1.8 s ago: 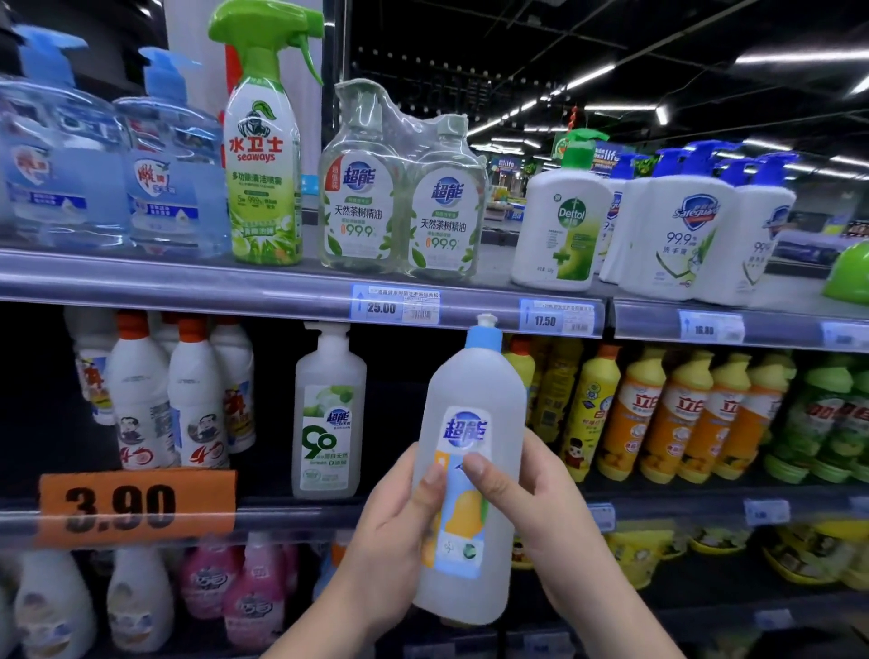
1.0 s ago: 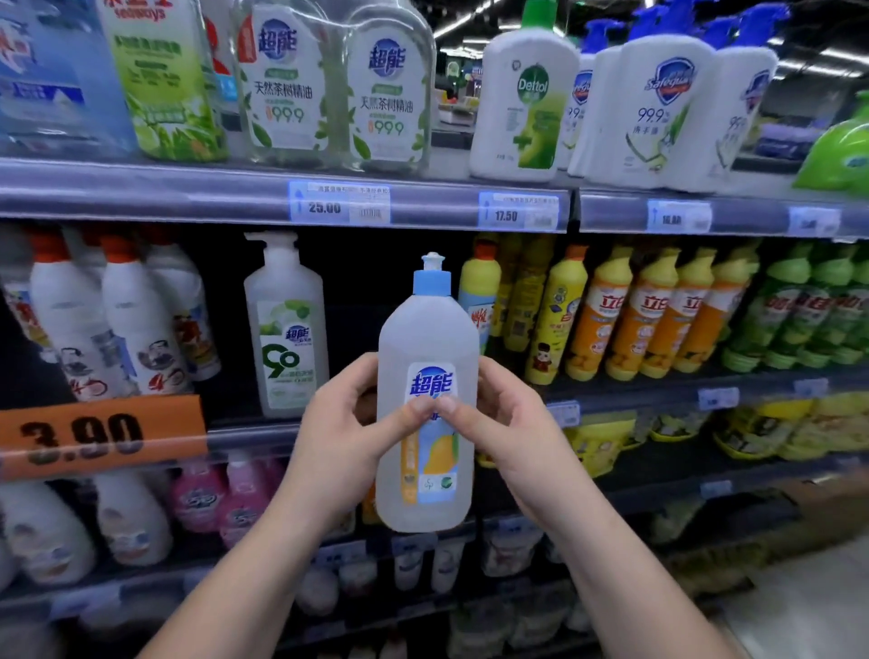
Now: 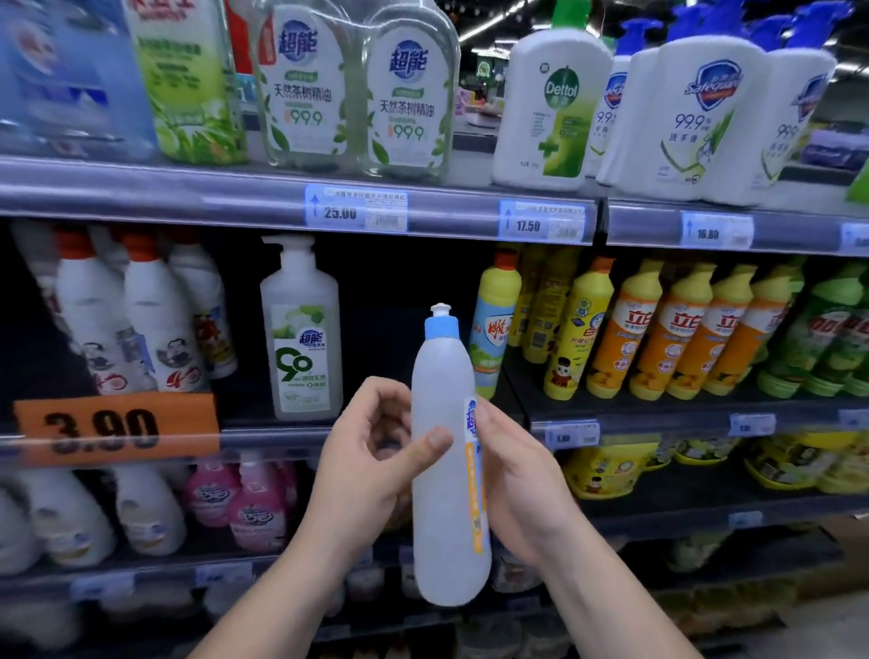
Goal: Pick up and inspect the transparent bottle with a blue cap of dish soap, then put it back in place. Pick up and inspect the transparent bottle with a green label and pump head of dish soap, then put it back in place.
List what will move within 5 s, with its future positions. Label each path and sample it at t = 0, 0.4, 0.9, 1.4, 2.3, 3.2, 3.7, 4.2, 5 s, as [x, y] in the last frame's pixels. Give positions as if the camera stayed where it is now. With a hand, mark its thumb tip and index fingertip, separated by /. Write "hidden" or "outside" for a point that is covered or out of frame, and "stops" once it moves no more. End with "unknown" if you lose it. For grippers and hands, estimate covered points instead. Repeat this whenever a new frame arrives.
transparent bottle with blue cap: [448, 462] [420, 460] [412, 356] [414, 328] stops
transparent pump bottle with green label: [301, 333] [301, 333] [301, 333] [301, 333] [301, 333] [302, 477] [330, 544] [337, 550] [198, 466]
left hand: [449, 432]/[424, 411] [434, 424]/[385, 411] [411, 376]/[396, 356] [403, 357]/[393, 332] [293, 348]/[244, 325] [296, 452]/[296, 456] [364, 579]/[312, 528] [342, 613]/[307, 514] [197, 483]/[241, 453]
right hand: [468, 406]/[433, 394] [440, 399]/[386, 412] [429, 331]/[426, 330] [424, 336]/[433, 317] [321, 337]/[347, 309] [307, 447]/[315, 443] [307, 541]/[319, 506] [358, 480]/[270, 479] [217, 430]/[226, 426]

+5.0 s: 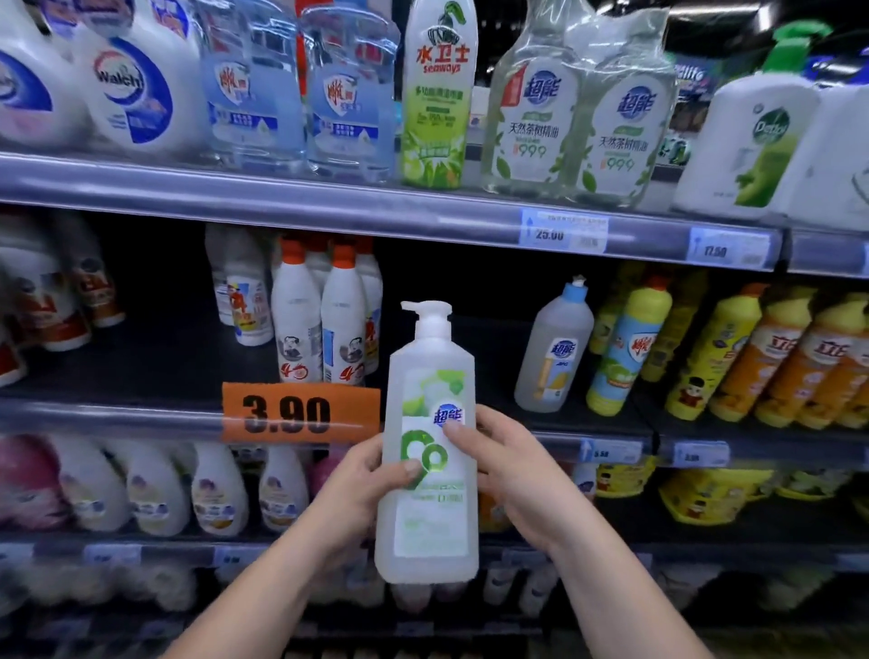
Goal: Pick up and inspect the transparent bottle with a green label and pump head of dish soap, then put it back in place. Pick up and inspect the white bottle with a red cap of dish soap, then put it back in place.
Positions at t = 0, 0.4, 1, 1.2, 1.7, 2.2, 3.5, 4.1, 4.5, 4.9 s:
transparent pump bottle with green label: [429, 451] [430, 440] [479, 325] stops
white bottle with red cap and colorful label: [344, 319] [344, 319] [344, 319] [344, 319] [344, 319] [344, 319] [331, 379] [336, 381] [322, 380] [333, 376]
left hand: [438, 465]/[440, 444] [417, 409]/[450, 430] [465, 337]/[467, 312] [458, 343]/[455, 313] [459, 344]/[449, 318] [351, 379]/[366, 368] [285, 376]/[342, 400] [326, 437]/[334, 383] [313, 450]/[338, 390] [312, 415]/[322, 378]
right hand: [445, 421]/[435, 418] [427, 408]/[463, 406] [490, 346]/[495, 319] [486, 347]/[494, 316] [480, 354]/[488, 321] [369, 338]/[386, 318] [390, 328]/[370, 346] [317, 324]/[332, 307] [307, 321]/[323, 304] [317, 340]/[353, 344]

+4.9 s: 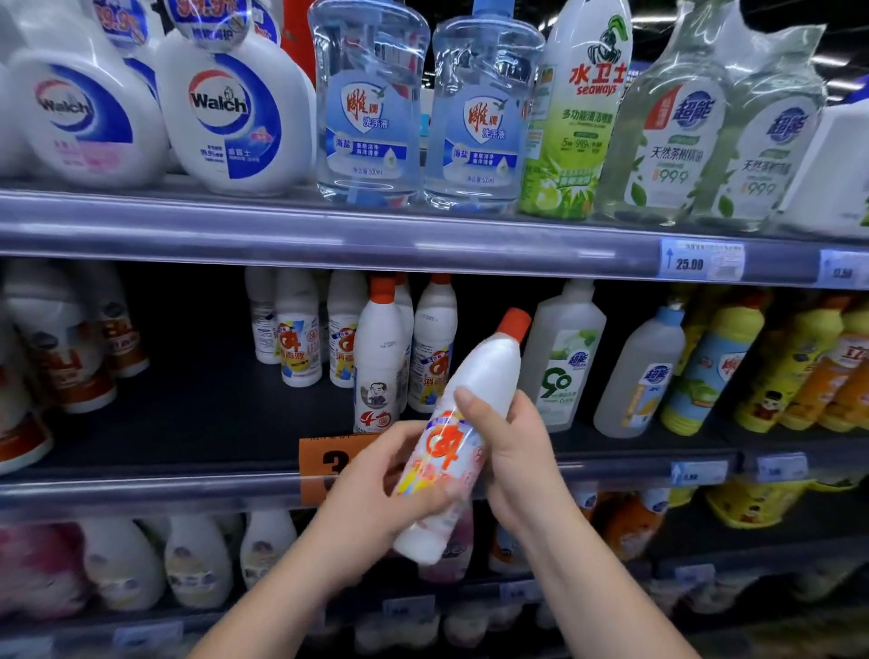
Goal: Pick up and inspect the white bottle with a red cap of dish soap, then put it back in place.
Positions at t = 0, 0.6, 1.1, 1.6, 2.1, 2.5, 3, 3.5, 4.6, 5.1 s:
white bottle with red cap and colorful label: [462, 435] [460, 408] [454, 410] [482, 420] [453, 413] [470, 395] [465, 343] [467, 358] stops
white bottle with red cap and colorful label: [379, 357] [379, 357] [379, 357] [379, 357] [379, 357] [379, 357] [379, 357] [379, 357] [375, 361] [368, 446]
left hand: [463, 489]/[451, 438] [458, 480]/[460, 429] [461, 465]/[448, 412] [489, 492]/[444, 443] [437, 426]/[458, 434] [448, 408]/[464, 418] [452, 373]/[439, 339] [454, 397]/[451, 369] [378, 407]/[369, 360] [393, 486]/[351, 409]
right hand: [450, 398]/[462, 391] [437, 398]/[450, 353] [430, 452]/[435, 365] [487, 390]/[469, 395] [477, 412]/[472, 376] [481, 383]/[483, 355] [453, 360]/[482, 314] [456, 386]/[478, 343] [364, 400]/[386, 365] [356, 427]/[354, 404]

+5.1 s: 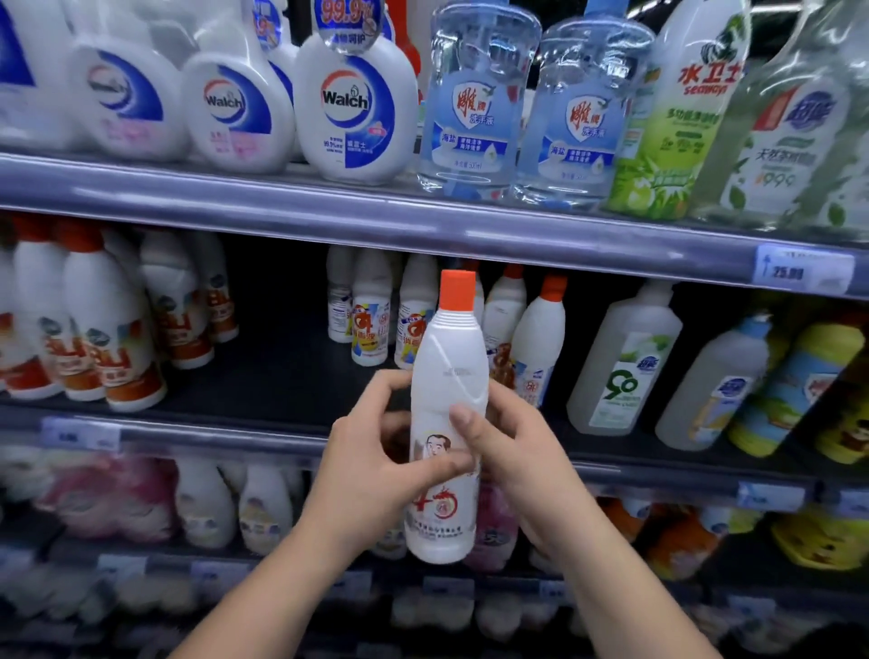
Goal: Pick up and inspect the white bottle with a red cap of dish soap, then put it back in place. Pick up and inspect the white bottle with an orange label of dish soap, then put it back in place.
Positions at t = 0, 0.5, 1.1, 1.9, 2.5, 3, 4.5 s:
white bottle with red cap and colorful label: [448, 419] [486, 499] [500, 576] [478, 479] [467, 462] [393, 366] [425, 341]
left hand: [471, 457]/[434, 383] [527, 601]/[470, 501] [511, 614]/[525, 570] [533, 562]/[448, 519] [465, 528]/[464, 476] [403, 384]/[388, 374] [301, 435]/[294, 426]
right hand: [446, 398]/[437, 380] [453, 526]/[485, 456] [511, 513]/[480, 455] [466, 459]/[461, 440] [500, 428]/[462, 413] [377, 333]/[408, 334] [345, 422]/[343, 416]

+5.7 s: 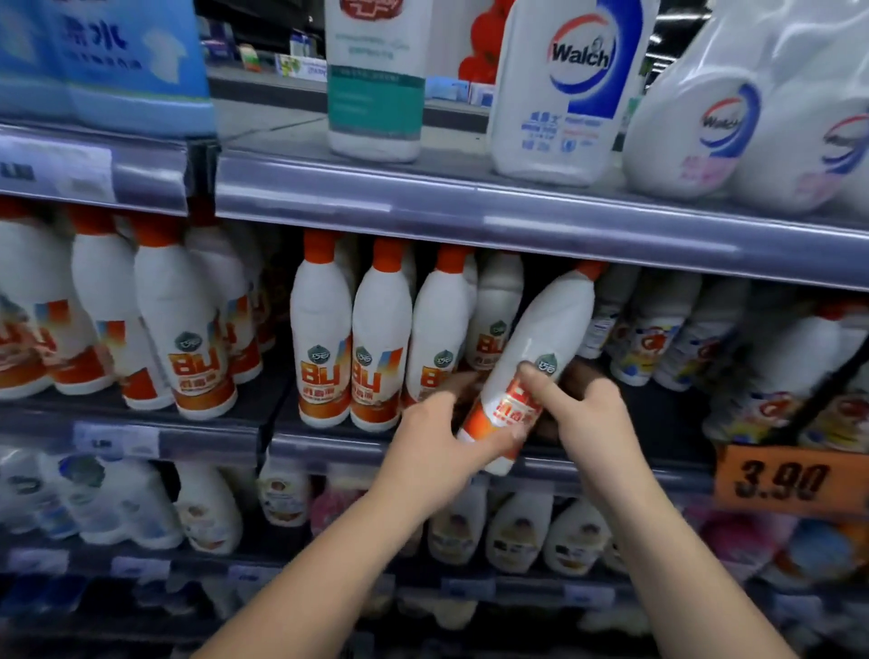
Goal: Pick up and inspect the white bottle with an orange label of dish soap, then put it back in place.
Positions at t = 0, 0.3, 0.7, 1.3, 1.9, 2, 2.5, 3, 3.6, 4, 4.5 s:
white bottle with orange 84 label: [532, 367] [527, 420] [528, 447] [540, 437] [556, 459] [562, 452] [551, 428] [551, 412] [534, 346] [539, 345] [554, 332]
left hand: [524, 427]/[489, 387] [521, 477]/[526, 460] [538, 511]/[525, 449] [533, 514]/[508, 435] [567, 521]/[542, 467] [567, 514]/[540, 454] [530, 459]/[530, 443] [516, 426]/[539, 426] [528, 395]/[505, 359] [528, 393]/[510, 356] [422, 435]/[429, 420]
right hand: [516, 366]/[522, 369] [582, 360]/[539, 376] [529, 436]/[519, 382] [524, 466]/[526, 391] [598, 387]/[532, 373] [604, 380]/[537, 366] [577, 352]/[536, 363] [544, 410]/[533, 392] [518, 371]/[533, 329] [527, 372]/[540, 333] [436, 376]/[454, 357]

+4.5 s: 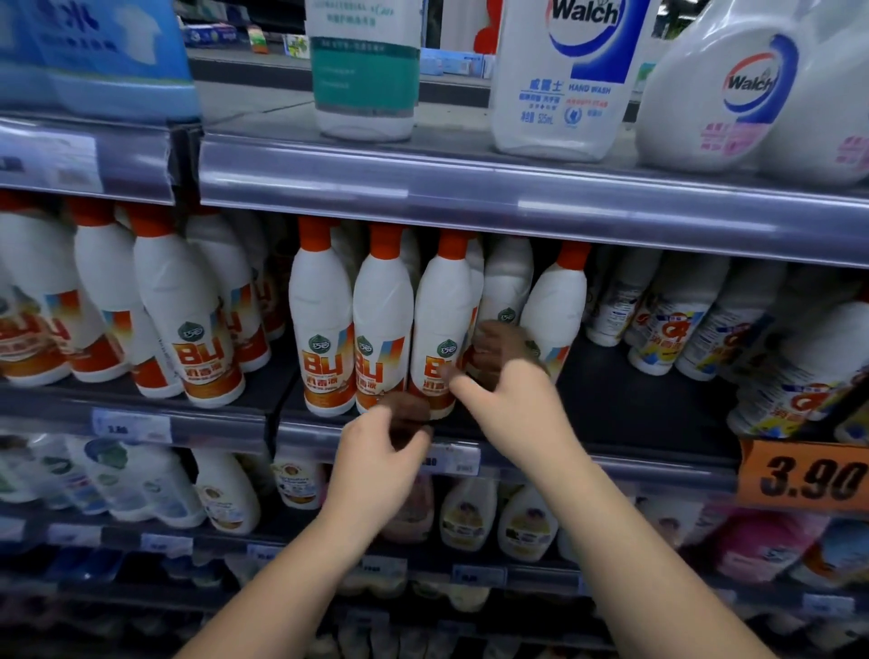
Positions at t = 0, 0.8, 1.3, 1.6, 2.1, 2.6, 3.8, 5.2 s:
white bottle with orange 84 label: [443, 323] [503, 397] [578, 504] [604, 508] [608, 502] [556, 486] [475, 330] [462, 321]
white bottle with orange 84 label: [382, 321] [382, 321] [382, 321] [382, 321] [382, 321] [382, 321] [382, 321] [393, 372]
left hand: [426, 427]/[433, 412] [502, 499]/[494, 403] [559, 555]/[547, 456] [578, 520]/[561, 434] [622, 498]/[618, 511] [571, 471]/[574, 501] [472, 387]/[455, 337] [385, 452]/[357, 368]
right hand: [438, 367]/[458, 347] [483, 448]/[522, 384] [584, 503]/[568, 428] [615, 550]/[600, 462] [627, 430]/[590, 400] [573, 404]/[566, 370] [459, 362]/[490, 318] [357, 421]/[397, 350]

